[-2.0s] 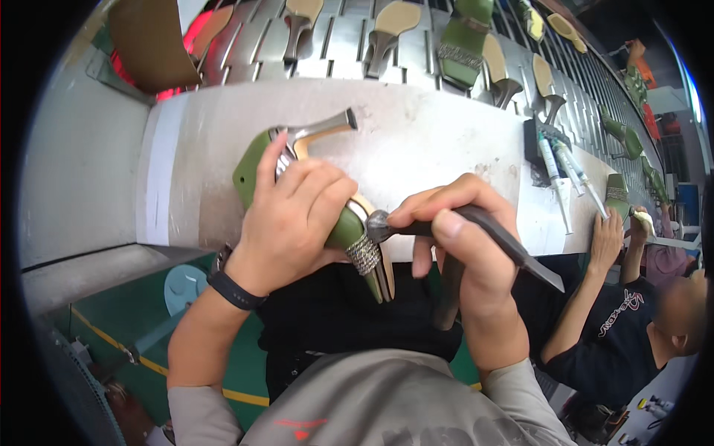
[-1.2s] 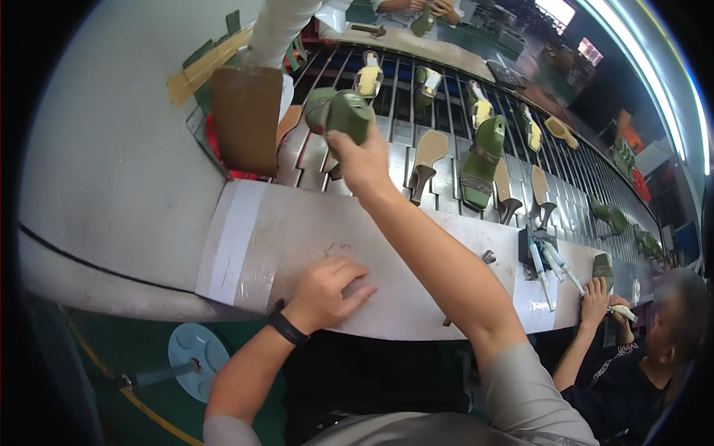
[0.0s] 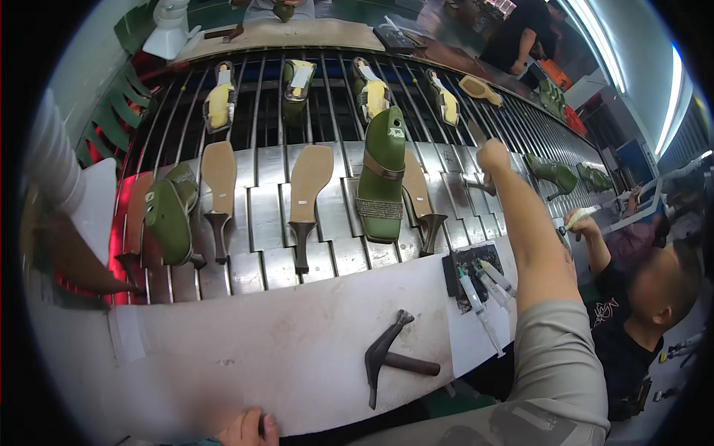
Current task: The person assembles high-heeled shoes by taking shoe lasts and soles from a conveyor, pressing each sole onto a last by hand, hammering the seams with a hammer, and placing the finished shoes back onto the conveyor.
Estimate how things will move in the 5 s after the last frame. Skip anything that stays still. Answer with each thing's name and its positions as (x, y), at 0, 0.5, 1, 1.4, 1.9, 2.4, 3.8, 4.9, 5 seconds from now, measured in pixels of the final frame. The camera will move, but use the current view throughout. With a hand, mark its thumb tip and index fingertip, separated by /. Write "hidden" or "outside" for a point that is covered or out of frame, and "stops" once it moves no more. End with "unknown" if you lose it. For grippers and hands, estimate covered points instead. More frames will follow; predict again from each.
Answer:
green last with silver strapped upper: (444, 100) (424, 85) (485, 95) outside (181, 437) outside outside outside outside
tan sole with metallic heel: (480, 145) (437, 93) (478, 88) (245, 403) (280, 352) (272, 344) outside outside outside
left hand: (266, 415)/(257, 410) (263, 427)/(257, 427) (259, 409)/(244, 400) (232, 418)/(201, 418) (168, 410)/(156, 388) outside/(176, 413) unknown
right hand: (479, 150)/(481, 149) (433, 112)/(453, 88) (471, 119)/(491, 94) (257, 426)/(246, 387) (297, 324)/(284, 302) (273, 376)/(283, 383) outside outside outside

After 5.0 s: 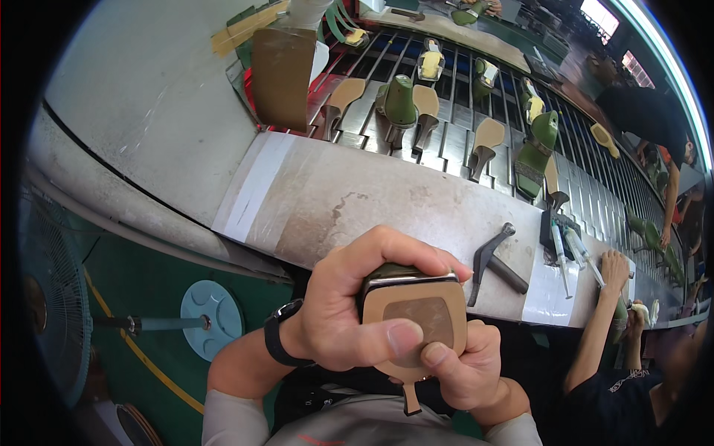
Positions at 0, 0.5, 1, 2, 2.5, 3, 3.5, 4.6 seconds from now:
green last with silver strapped upper: (402, 279) (400, 280) (408, 248) (358, 285) (333, 280) (320, 262) (317, 252) (319, 254)
tan sole with metallic heel: (416, 327) (433, 317) (466, 244) (379, 340) (318, 333) (287, 303) (279, 285) (349, 267)
left hand: (416, 335)/(434, 260) (422, 294)/(454, 248) (417, 157)/(463, 159) (336, 290)/(360, 279) (311, 271)/(274, 253) (285, 237)/(266, 218) (271, 203)/(258, 194) (300, 176)/(337, 192)
right hand: (427, 347)/(400, 338) (445, 328)/(421, 335) (486, 237)/(445, 251) (385, 355)/(390, 362) (329, 357)/(341, 350) (315, 336)/(327, 335) (314, 304)/(340, 322) (400, 325)/(412, 286)

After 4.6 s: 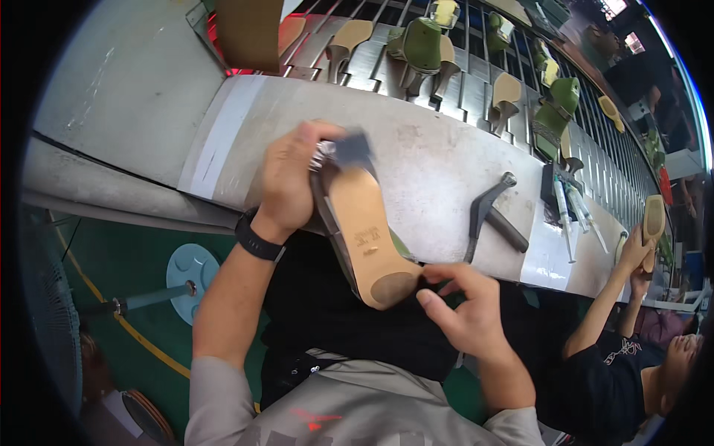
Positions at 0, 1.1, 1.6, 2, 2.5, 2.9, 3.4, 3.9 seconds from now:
green last with silver strapped upper: (332, 217) (319, 216) (340, 211) (349, 211) (347, 215) (349, 215) (342, 211) (346, 209)
tan sole with metallic heel: (365, 229) (336, 243) (367, 200) (374, 197) (371, 199) (373, 196) (365, 192) (369, 197)
left hand: (307, 124)/(350, 143) (284, 142)/(352, 166) (340, 84)/(375, 120) (367, 99)/(375, 118) (361, 100)/(367, 118) (364, 99)/(367, 115) (352, 91)/(360, 114) (342, 88)/(359, 113)
right hand: (424, 290)/(435, 248) (350, 240)/(351, 211) (365, 143)/(380, 130) (364, 142)/(373, 126) (355, 186)/(390, 192) (358, 184)/(397, 187) (348, 180)/(395, 186) (354, 156)/(374, 164)

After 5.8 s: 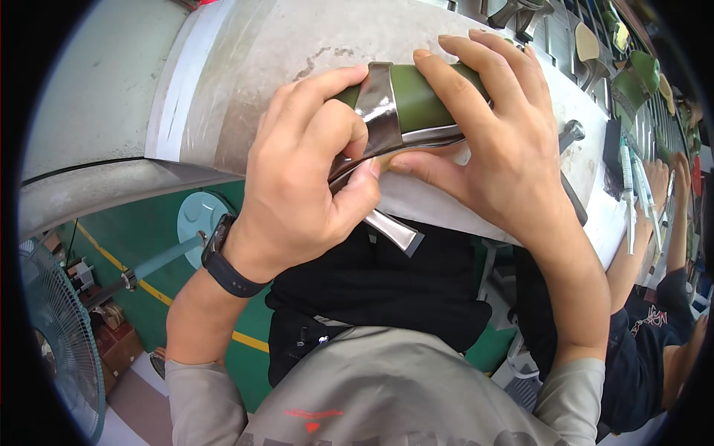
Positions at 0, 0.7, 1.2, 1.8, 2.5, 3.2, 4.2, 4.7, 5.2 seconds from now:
dark metal cobbler's hammer: (567, 173) (567, 173) (567, 173) (567, 173) (613, 152) (593, 86) (517, 174) (494, 191) (456, 213)
green last with silver strapped upper: (407, 106) (409, 103) (406, 105) (432, 97) (432, 110) (435, 102) (404, 105) (402, 101) (399, 96)
tan sole with metallic heel: (390, 165) (397, 160) (399, 157) (428, 140) (463, 131) (457, 121) (415, 137) (418, 137) (406, 136)
left hand: (354, 156)/(341, 144) (363, 159)/(351, 150) (368, 159)/(365, 93) (406, 139)/(421, 55) (440, 145)/(472, 30) (429, 148)/(470, 25) (403, 138)/(429, 34) (401, 121)/(389, 66) (402, 123)/(387, 65)
right hand: (418, 152)/(427, 54) (412, 164)/(427, 60) (412, 140)/(413, 60) (452, 133)/(466, 49) (572, 130)/(572, 104) (535, 79)/(521, 56) (470, 157)/(487, 117) (452, 174)/(474, 133) (415, 197)/(451, 159)

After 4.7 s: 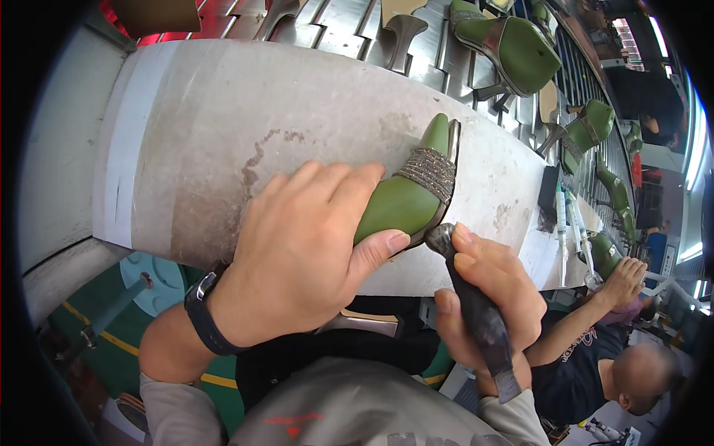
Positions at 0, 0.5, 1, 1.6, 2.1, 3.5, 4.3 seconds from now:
dark metal cobbler's hammer: (474, 307) (443, 321) (437, 328) (412, 332) (403, 337) (517, 139) outside
green last with silver strapped upper: (388, 212) (387, 208) (366, 219) (377, 209) (356, 218) (355, 201) (361, 347)
tan sole with metallic heel: (405, 251) (397, 255) (365, 260) (368, 259) (360, 252) (386, 215) (465, 348)
left hand: (388, 233)/(374, 169) (390, 239)/(372, 167) (367, 206)/(357, 166) (373, 206)/(359, 168) (357, 188)/(350, 162) (382, 229)/(368, 133) (475, 334)/(549, 306)
right hand: (434, 282)/(459, 255) (401, 298)/(436, 273) (395, 303)/(423, 276) (363, 315)/(378, 289) (359, 310)/(372, 288) (467, 112)/(458, 103) outside/(529, 440)

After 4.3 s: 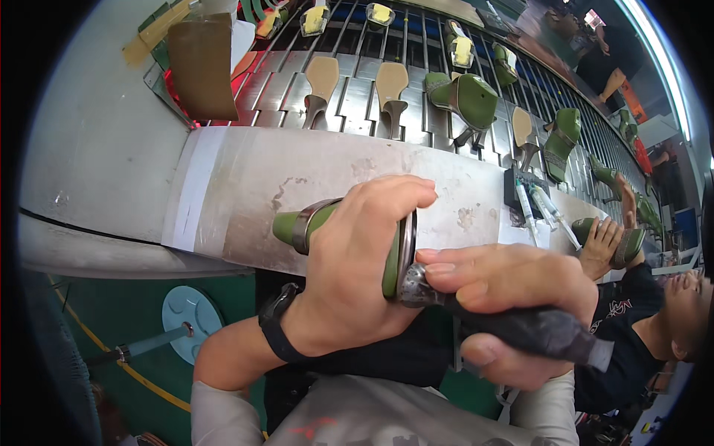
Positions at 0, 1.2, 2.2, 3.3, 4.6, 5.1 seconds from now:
dark metal cobbler's hammer: (508, 321) (412, 241) (397, 336) (381, 216) (328, 144) (324, 162)
green last with silver strapped upper: (346, 240) (297, 228) (303, 228) (302, 228) (294, 226) (295, 230)
tan sole with metallic heel: (411, 248) (324, 223) (330, 214) (328, 223) (317, 217) (318, 222)
left hand: (433, 260)/(426, 188) (355, 281)/(326, 254) (355, 280)/(331, 251) (341, 284)/(335, 261) (308, 266)/(282, 172) (305, 266)/(280, 174)
right hand: (450, 366)/(470, 295) (389, 260)/(387, 231) (362, 349)/(355, 326) (364, 234)/(363, 217) (326, 103)/(323, 123) (317, 125)/(325, 142)

